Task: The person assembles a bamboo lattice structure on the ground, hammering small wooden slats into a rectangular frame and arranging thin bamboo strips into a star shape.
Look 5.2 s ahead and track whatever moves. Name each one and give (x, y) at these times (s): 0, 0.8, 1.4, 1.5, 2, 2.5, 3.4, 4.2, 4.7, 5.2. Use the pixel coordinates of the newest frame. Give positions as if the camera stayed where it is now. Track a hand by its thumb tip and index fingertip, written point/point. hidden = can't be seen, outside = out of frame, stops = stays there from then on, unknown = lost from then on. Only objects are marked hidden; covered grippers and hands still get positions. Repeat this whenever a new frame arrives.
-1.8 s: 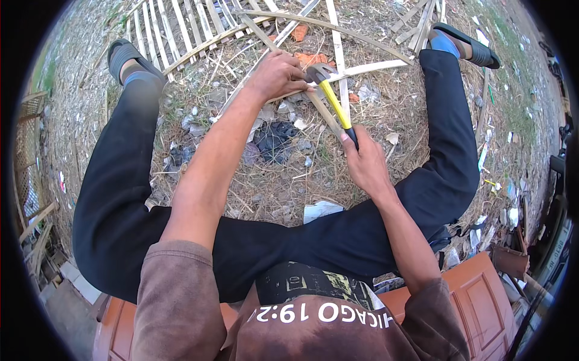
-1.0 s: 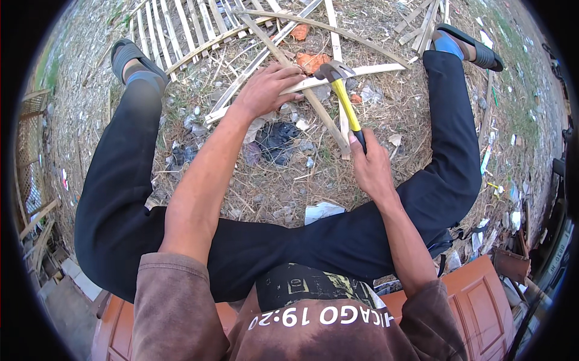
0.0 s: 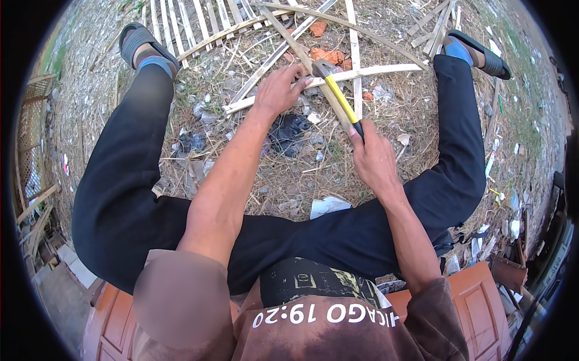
yellow-handled claw hammer: (342, 101) (351, 91) (346, 101) (355, 94) (356, 93) (343, 105) (358, 94) (483, 91) (469, 85) (467, 86)
bamboo strip star: (323, 49) (323, 47) (326, 48) (326, 49) (323, 48) (326, 50) (324, 48) outside outside outside
left hand: (309, 81)/(297, 76) (306, 80)/(303, 76) (309, 78)/(300, 80) (309, 76)/(299, 78) (306, 78)/(303, 75) (307, 80)/(302, 79) (307, 78)/(299, 79) outside outside outside
right hand: (353, 131)/(360, 132) (354, 125)/(365, 127) (356, 126)/(366, 128) (360, 122)/(370, 127) (357, 125)/(367, 128) (356, 127)/(368, 129) (364, 122)/(372, 123) (467, 101)/(457, 111) (453, 99)/(444, 110) (449, 100)/(442, 109)

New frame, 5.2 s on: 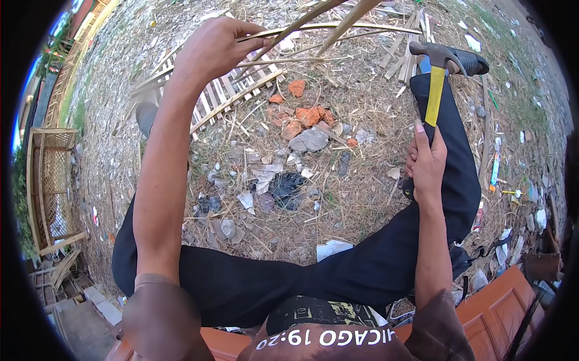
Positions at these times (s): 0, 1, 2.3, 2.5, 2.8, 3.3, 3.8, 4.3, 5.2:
yellow-handled claw hammer: (433, 102) (428, 102) (440, 118) (370, 132) (341, 155) (339, 160) (343, 154) (339, 159) (406, 112)
bamboo strip star: (303, 38) (298, 46) (320, 105) (321, 107) (320, 109) (321, 110) (320, 110) (321, 109) (314, 90)
left hand: (265, 44)/(254, 37) (251, 38)/(252, 14) (305, 151)/(311, 133) (305, 155)/(310, 140) (308, 155)/(313, 141) (306, 155)/(312, 141) (306, 153)/(311, 140) (306, 154)/(311, 141) (302, 128)/(292, 119)
right hand: (418, 124)/(414, 135) (410, 128)/(409, 135) (432, 138)/(427, 150) (381, 159)/(390, 162) (360, 182)/(368, 181) (361, 182)/(368, 181) (365, 172)/(377, 173) (363, 174)/(373, 174) (404, 133)/(402, 143)

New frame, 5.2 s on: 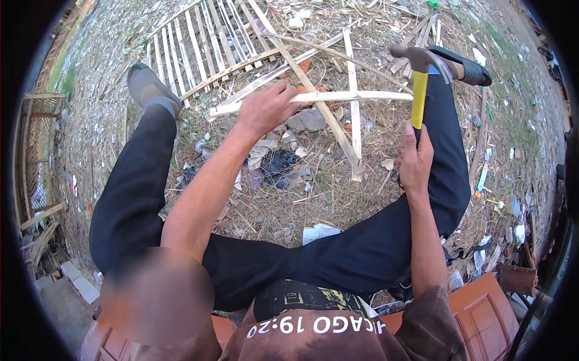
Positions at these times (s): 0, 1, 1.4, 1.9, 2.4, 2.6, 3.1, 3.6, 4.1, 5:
yellow-handled claw hammer: (419, 105) (394, 93) (362, 96) hidden hidden hidden hidden (397, 124) stops
bamboo strip star: (321, 70) outside outside outside outside outside outside outside (364, 9) (381, 25)
left hand: (303, 105)/(295, 95) outside outside (227, 16)/(222, 13) (235, 18)/(234, 9) (240, 16)/(237, 9) (234, 2)/(229, 9) (227, 26)/(215, 17) (155, 0)/outside (170, 21)/(166, 17)
right hand: (408, 125)/(403, 135) (388, 121)/(393, 121) (360, 105)/(370, 95) outside (332, 0)/outside (337, 1)/outside (350, 7)/(344, 11) outside/(388, 5) (414, 27)/(412, 31) (424, 39)/(421, 41)

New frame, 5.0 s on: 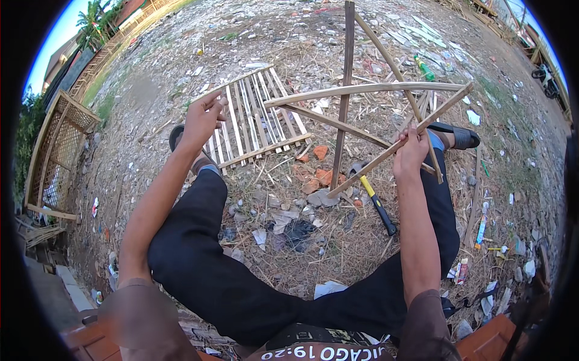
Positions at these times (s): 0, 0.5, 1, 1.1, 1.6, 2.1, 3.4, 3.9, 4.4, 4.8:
bamboo strip star: (380, 116) (355, 106) (324, 119) (328, 115) (322, 114) (320, 115) (327, 116) (335, 117) (336, 121) (335, 124)
left hand: (225, 102)/(220, 96) (276, 89)/(244, 56) (231, 88)/(237, 92) (235, 84)/(241, 88) (233, 88)/(239, 90) (234, 89)/(239, 89) (232, 92)/(236, 92) (239, 95)/(241, 92) (235, 93)/(237, 92) (233, 93)/(235, 91)
right hand: (413, 122)/(411, 124) (392, 106)/(390, 112) (391, 154)/(396, 135) (403, 286)/(399, 267) outside/(405, 344) outside/(440, 360) (355, 105)/(364, 106) (364, 104)/(377, 104) (365, 103)/(375, 99) (363, 113)/(372, 112)

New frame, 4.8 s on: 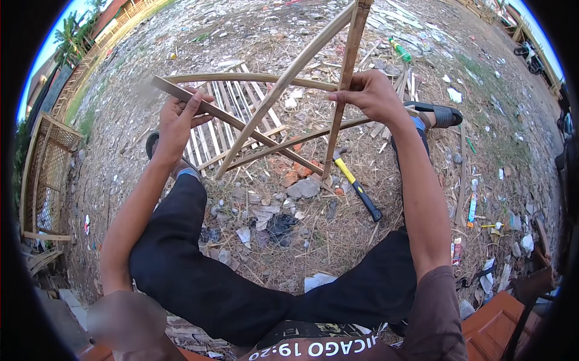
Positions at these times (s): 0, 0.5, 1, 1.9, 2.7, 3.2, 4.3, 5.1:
bamboo strip star: (300, 113) (293, 114) (277, 112) (268, 133) (269, 133) (265, 132) (256, 130) (257, 120)
left hand: (195, 95)/(199, 92) (194, 95)/(194, 94) (243, 111)/(225, 73) (244, 117)/(231, 119) (241, 120)/(230, 122) (240, 118)/(224, 118) (233, 131)/(216, 104) unknown
right hand: (328, 98)/(340, 96) (321, 102)/(332, 97) (296, 92)/(308, 85) (274, 114)/(288, 101) (270, 113)/(288, 101) (268, 110)/(286, 101) (260, 114)/(279, 106) (265, 97)/(277, 89)

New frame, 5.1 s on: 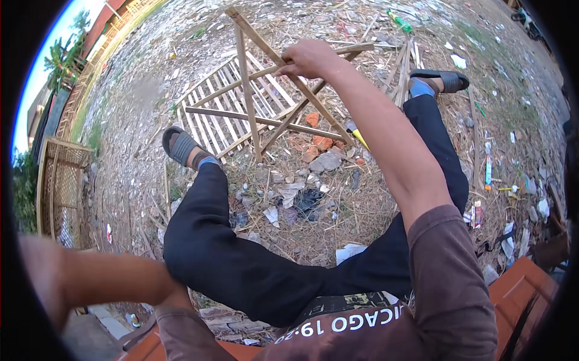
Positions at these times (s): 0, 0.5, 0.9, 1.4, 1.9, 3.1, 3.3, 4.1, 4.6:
bamboo strip star: (276, 99) (270, 96) (293, 76) (299, 115) (300, 112) (302, 79) (307, 95) (319, 109) (321, 104)
right hand: (281, 76)/(292, 67) (272, 72)/(284, 62) (264, 72)/(254, 64) (251, 107)/(258, 106) (356, 91)/(363, 65) outside/(327, 1) (289, 21)/(296, 21) (310, 57)/(319, 53) (378, 98)/(386, 81)

